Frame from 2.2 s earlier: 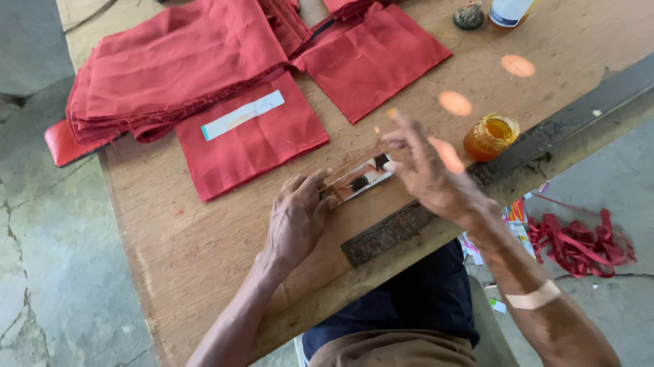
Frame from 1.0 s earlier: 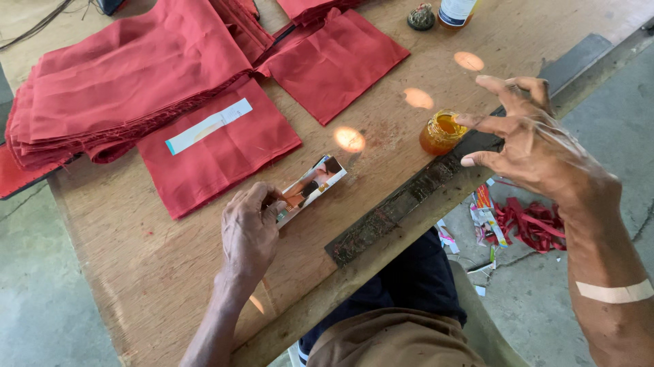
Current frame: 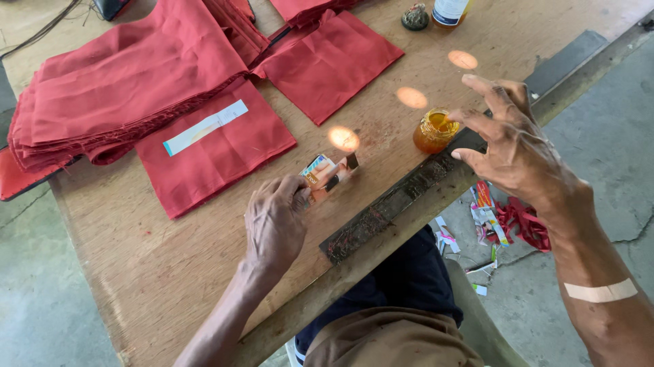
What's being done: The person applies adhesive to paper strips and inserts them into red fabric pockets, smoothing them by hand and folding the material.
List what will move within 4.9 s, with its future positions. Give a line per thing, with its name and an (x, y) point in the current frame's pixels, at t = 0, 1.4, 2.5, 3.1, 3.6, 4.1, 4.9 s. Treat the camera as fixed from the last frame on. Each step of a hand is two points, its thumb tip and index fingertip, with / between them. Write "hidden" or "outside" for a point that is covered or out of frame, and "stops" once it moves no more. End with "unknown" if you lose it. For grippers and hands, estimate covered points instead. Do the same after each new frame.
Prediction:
single printed paper strip: (325, 183) (402, 198) (387, 208) (378, 218) (384, 212) stops
left hand: (304, 192)/(302, 185) (383, 200)/(384, 193) (363, 218)/(357, 210) (330, 228)/(325, 218) (326, 252)/(322, 217) (324, 254)/(319, 218) (320, 261)/(311, 217)
right hand: (455, 161)/(447, 121) (447, 236)/(476, 164) (423, 250)/(429, 184) (400, 279)/(392, 211) (373, 304)/(361, 252) (417, 248)/(424, 183) (377, 284)/(353, 225)

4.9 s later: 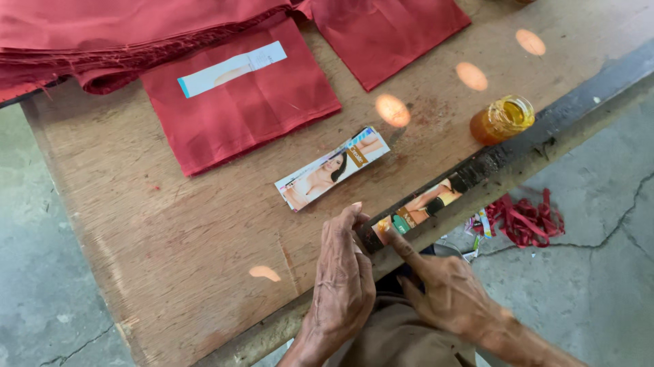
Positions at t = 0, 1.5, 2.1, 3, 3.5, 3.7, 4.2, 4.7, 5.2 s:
left hand: (355, 254)/(357, 205) (389, 259)/(380, 213) (396, 254)/(382, 222) (389, 248)/(391, 221) (398, 252)/(381, 214) (394, 249)/(379, 208) (388, 254)/(381, 213) (387, 252)/(376, 212) (386, 252)/(382, 217)
right hand: (405, 283)/(390, 216) (425, 273)/(424, 214) (426, 262)/(405, 218) (428, 253)/(418, 215) (418, 250)/(407, 215) (410, 247)/(401, 218) (402, 245)/(397, 224) (401, 247)/(397, 218) (400, 248)/(399, 225)

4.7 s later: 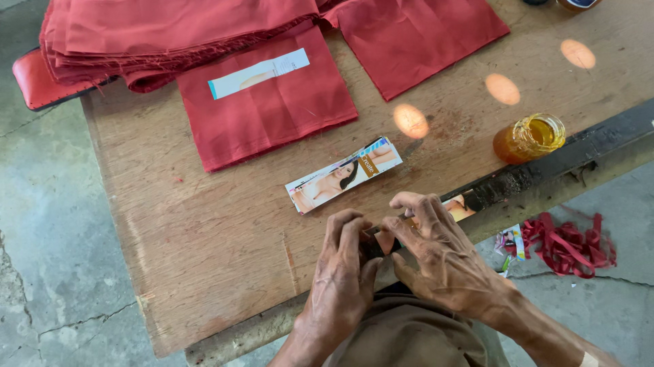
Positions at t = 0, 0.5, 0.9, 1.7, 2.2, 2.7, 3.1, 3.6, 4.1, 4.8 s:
single printed paper strip: (450, 209) (450, 209) (450, 209) (450, 209) (450, 209) (450, 209) (450, 209) (450, 209) (450, 209) (487, 200)
left hand: (376, 264)/(368, 223) (375, 264)/(373, 229) (374, 265)/(365, 226) (379, 270)/(379, 236) (383, 258)/(382, 239) (384, 258)/(385, 246) (397, 241)/(378, 225) (370, 290)/(392, 245) (427, 250)/(440, 233) (477, 217)/(476, 204)
right hand: (391, 261)/(389, 231) (390, 261)/(391, 239) (390, 263)/(382, 231) (392, 269)/(399, 246) (417, 284)/(421, 264) (428, 283)/(432, 261) (430, 287)/(437, 266) (457, 275)/(468, 250) (505, 243)/(524, 209) (511, 226)/(537, 177)

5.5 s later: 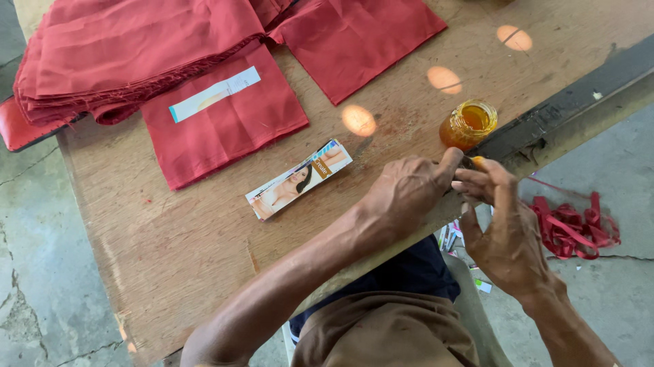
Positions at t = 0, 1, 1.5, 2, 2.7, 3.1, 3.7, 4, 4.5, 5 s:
single printed paper strip: (429, 192) (385, 221) (334, 234) (279, 273) outside (210, 311) (314, 175) (345, 175) (315, 200) (307, 199)
stack of printed paper strips: (298, 179) (298, 179) (298, 179) (298, 179) (298, 179) (298, 179) (298, 179) (311, 185) (321, 175) (335, 176)
left hand: (434, 189)/(443, 167) (407, 188)/(415, 174) (334, 207)/(320, 192) (285, 238)/(254, 223) (213, 258)/(143, 224) (172, 288)/(97, 247) (117, 240)/(59, 173) (290, 212)/(277, 193) (282, 218)/(294, 160) (310, 208)/(318, 181)
right hand: (464, 203)/(483, 160) (471, 204)/(495, 158) (448, 209)/(462, 169) (441, 203)/(475, 162) (351, 261)/(312, 218) (303, 286)/(265, 238) (428, 173)/(443, 85) (423, 163)/(457, 74) (407, 163)/(443, 72) (395, 167)/(429, 76)

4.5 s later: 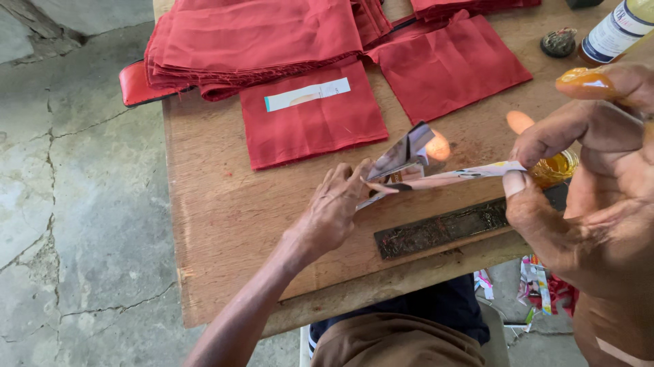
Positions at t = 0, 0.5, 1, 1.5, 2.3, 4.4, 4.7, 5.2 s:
single printed paper strip: (445, 178) (438, 175) (460, 168) (469, 168) (468, 172) (460, 210) (430, 198) (432, 168)
stack of printed paper strips: (386, 178) (399, 182) (449, 192) (451, 191) (436, 199) stops
red fabric pocket with white strip: (313, 114) (313, 114) (313, 114) (313, 114) (313, 114) (377, 28) (281, 132) (249, 138)
left hand: (344, 209)/(370, 158) (376, 204)/(390, 181) (415, 210)/(426, 190) (429, 207)/(432, 178) (402, 195)/(401, 183) (285, 24)/(268, 6) (247, 110)/(227, 96) (213, 144)/(196, 137)
right hand: (517, 170)/(584, 95) (502, 172)/(569, 96) (550, 166)/(577, 107) (561, 174)/(585, 173) (557, 171)/(582, 163) (545, 191)/(559, 172) (517, 195)/(545, 143) (507, 165)/(527, 126)

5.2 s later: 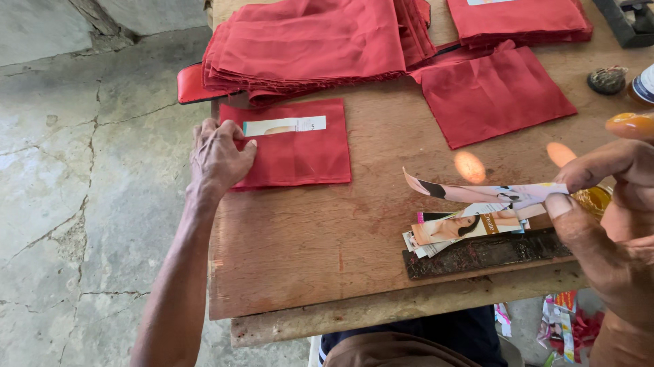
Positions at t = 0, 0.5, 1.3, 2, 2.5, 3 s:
single printed paper strip: (480, 194) (533, 211) (554, 220) (537, 212) (554, 204) (554, 204)
plain red fabric pocket: (493, 97) (493, 97) (491, 126) (469, 137) stops
red fabric piece with black zipper: (449, 54) (449, 54) (459, 68) (456, 71) (437, 51) hidden
left hand: (254, 146)/(238, 138) (358, 105)/(355, 98) (444, 120)/(420, 84) (411, 80)/(404, 77) (390, 5)/(403, 7) unknown
right hand: (563, 200)/(589, 164) (630, 227)/outside (651, 237)/outside (620, 224)/outside (634, 221)/outside (636, 215)/outside

